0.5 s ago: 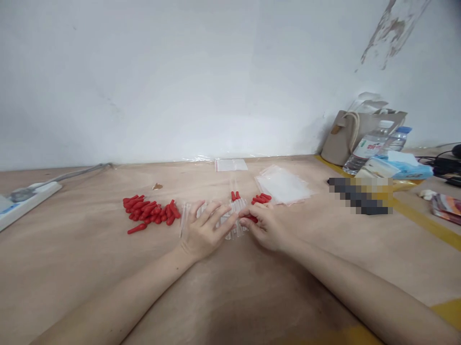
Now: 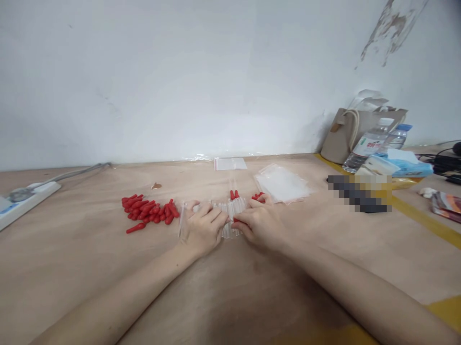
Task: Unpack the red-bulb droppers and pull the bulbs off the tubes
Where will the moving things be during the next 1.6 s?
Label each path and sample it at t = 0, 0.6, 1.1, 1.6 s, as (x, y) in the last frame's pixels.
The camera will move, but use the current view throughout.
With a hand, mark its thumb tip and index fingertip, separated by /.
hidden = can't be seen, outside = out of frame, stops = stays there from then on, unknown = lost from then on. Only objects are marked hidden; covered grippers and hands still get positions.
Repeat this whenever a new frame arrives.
red rubber dropper bulb: (237, 220) (260, 194) (274, 177) (269, 185)
clear glass dropper tube: (228, 219) (219, 209) (212, 201) hidden
left hand: (226, 218)/(224, 221) (221, 208)/(218, 224) (207, 206)/(216, 200) (230, 221)/(233, 221)
right hand: (233, 222)/(243, 229) (247, 210)/(243, 217) (273, 182)/(273, 174) (272, 188)/(274, 185)

